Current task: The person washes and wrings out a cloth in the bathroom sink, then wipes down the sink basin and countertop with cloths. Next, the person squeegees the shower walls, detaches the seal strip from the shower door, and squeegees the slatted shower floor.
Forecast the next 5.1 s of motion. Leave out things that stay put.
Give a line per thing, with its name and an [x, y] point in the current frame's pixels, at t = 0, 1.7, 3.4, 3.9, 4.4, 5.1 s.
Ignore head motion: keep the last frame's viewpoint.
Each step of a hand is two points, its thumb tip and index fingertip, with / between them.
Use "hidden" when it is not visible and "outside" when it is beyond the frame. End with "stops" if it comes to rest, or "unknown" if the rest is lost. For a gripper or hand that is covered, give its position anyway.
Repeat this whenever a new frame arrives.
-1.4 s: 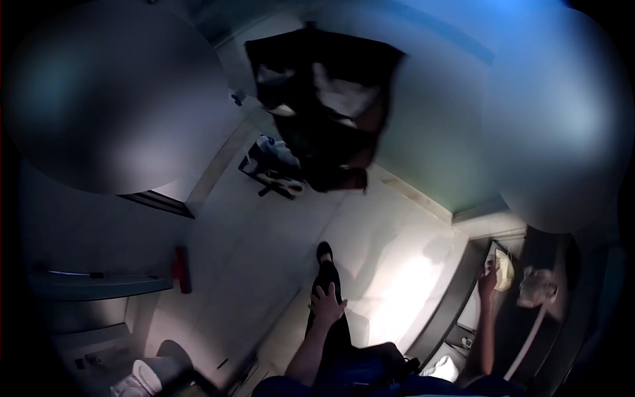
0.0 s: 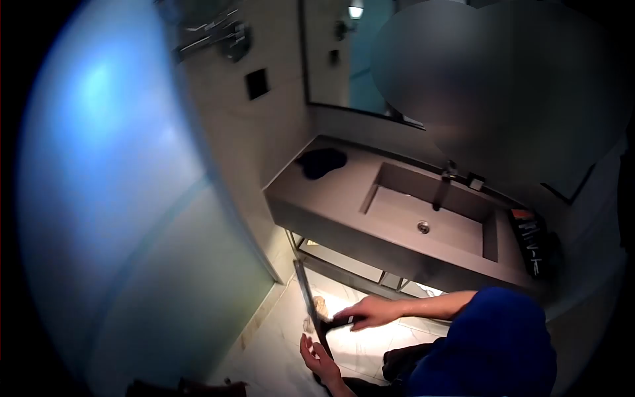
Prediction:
squeegee with black handle: [322, 324] [531, 369] hidden hidden [586, 290] [556, 300]
left hand: [315, 346]/[308, 341] [526, 319]/[525, 308] unknown
right hand: [355, 328]/[338, 315] [526, 381]/[531, 375] unknown

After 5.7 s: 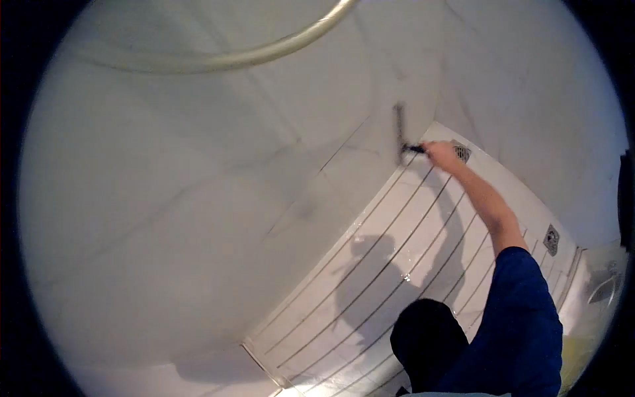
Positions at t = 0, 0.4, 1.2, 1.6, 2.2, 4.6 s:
squeegee with black handle: [336, 100] [423, 49] [259, 389] [354, 308] [453, 170] [497, 257]

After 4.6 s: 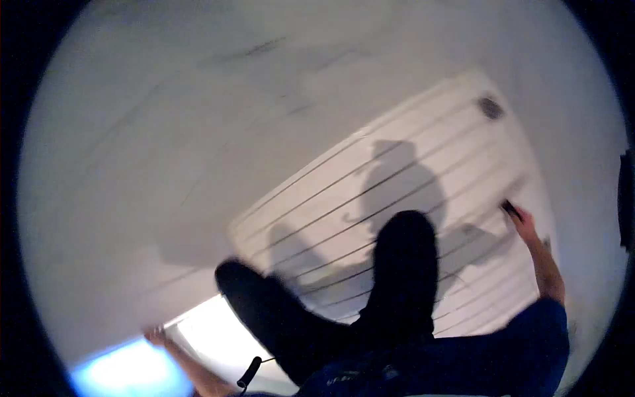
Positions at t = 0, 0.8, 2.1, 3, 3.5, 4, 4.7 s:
squeegee with black handle: [508, 205] hidden [519, 235] [449, 287] [346, 327] [353, 303] [353, 303]

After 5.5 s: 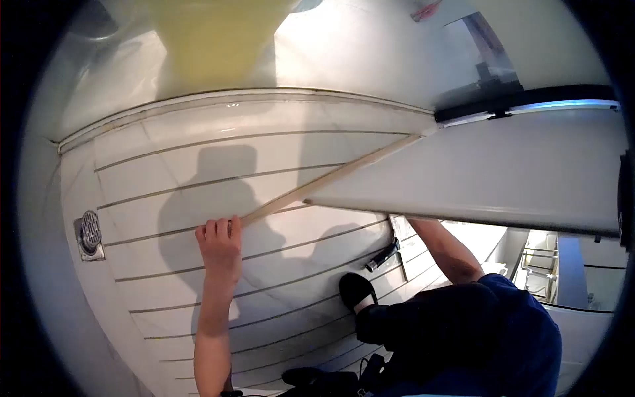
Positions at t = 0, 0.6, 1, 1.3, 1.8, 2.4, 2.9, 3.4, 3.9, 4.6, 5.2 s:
frosted glass shower door: [506, 174] [530, 153] [525, 173] stops
long translucent door seal strip: [327, 178] [286, 192] [276, 197] [274, 201] [277, 195] [271, 200] [259, 200] [252, 203] [252, 213] [295, 183] [299, 181]
left hand: [235, 230]/[235, 220] [176, 272]/[175, 262] [152, 284]/[148, 274] [149, 295]/[145, 283] [141, 289]/[138, 277] [140, 295]/[137, 284] [130, 288]/[128, 278] [119, 294]/[116, 283] [118, 299]/[116, 287] [194, 249]/[192, 237] [204, 242]/[197, 232]
right hand: [383, 173]/[379, 167] [355, 181]/[355, 176] [331, 190]/[335, 183] [336, 182]/[335, 185] [349, 175]/[366, 163] [349, 178]/[365, 164] [351, 179]/[360, 165] [357, 178]/[361, 166] [326, 192]/[319, 191] [392, 155]/[377, 149] [390, 157]/[386, 157]

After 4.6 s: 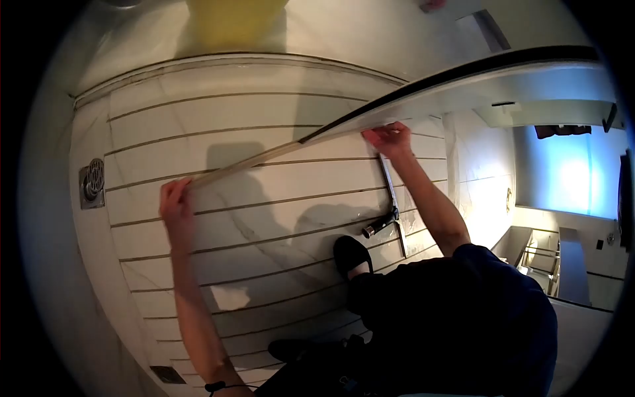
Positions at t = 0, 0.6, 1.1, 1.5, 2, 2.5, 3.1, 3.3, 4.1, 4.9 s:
squeegee with black handle: [390, 215] [390, 215] [390, 215] [390, 215] [390, 215] [390, 215] [392, 204] [409, 211] [193, 241] [167, 277]
frosted glass shower door: [481, 87] [481, 87] [481, 87] [481, 87] [459, 101] [489, 99] [463, 60] hidden hidden hidden
long translucent door seal strip: [298, 146] [302, 144] [342, 136] [356, 133] [365, 137] [363, 144] [370, 106] [378, 98] stops
left hand: [192, 191]/[191, 179] [203, 187]/[197, 177] [249, 166]/[241, 162] [294, 154]/[285, 142] [305, 148]/[300, 142] [302, 146]/[301, 144] [293, 110]/[289, 90] [277, 104]/[270, 78] [92, 246]/[80, 221] unknown
right hand: [392, 123]/[378, 117] [391, 125]/[387, 125] [412, 120]/[399, 116] [433, 105]/[421, 107] [440, 103]/[430, 102] [419, 118]/[412, 112] [386, 225]/[379, 211] [398, 217]/[393, 206] [209, 267]/[201, 261] [179, 299]/[175, 297]

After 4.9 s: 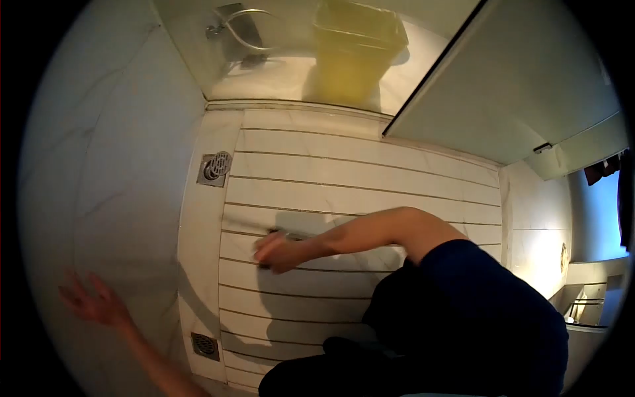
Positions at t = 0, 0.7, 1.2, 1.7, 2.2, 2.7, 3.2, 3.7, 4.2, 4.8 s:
squeegee with black handle: [273, 240] [454, 284] [275, 250] [303, 303] [196, 336] [193, 306] [187, 303] [200, 195] [200, 211] [239, 199]
left hand: [89, 273]/[69, 268] [100, 270]/[79, 261] [103, 277]/[80, 264] [102, 283]/[79, 268] [207, 364]/[192, 355] [245, 388]/[216, 376] [243, 391]/[214, 378] [250, 386]/[224, 374] [253, 378]/[225, 364] [272, 371]/[239, 351]
right hand: [272, 263]/[270, 260] [448, 287]/[445, 283] [266, 252]/[264, 249] [274, 298]/[274, 297] [185, 337]/[181, 332] [180, 308]/[177, 303] [167, 301]/[167, 296] [177, 184]/[180, 178] [181, 201]/[184, 190] [220, 177]/[227, 163]

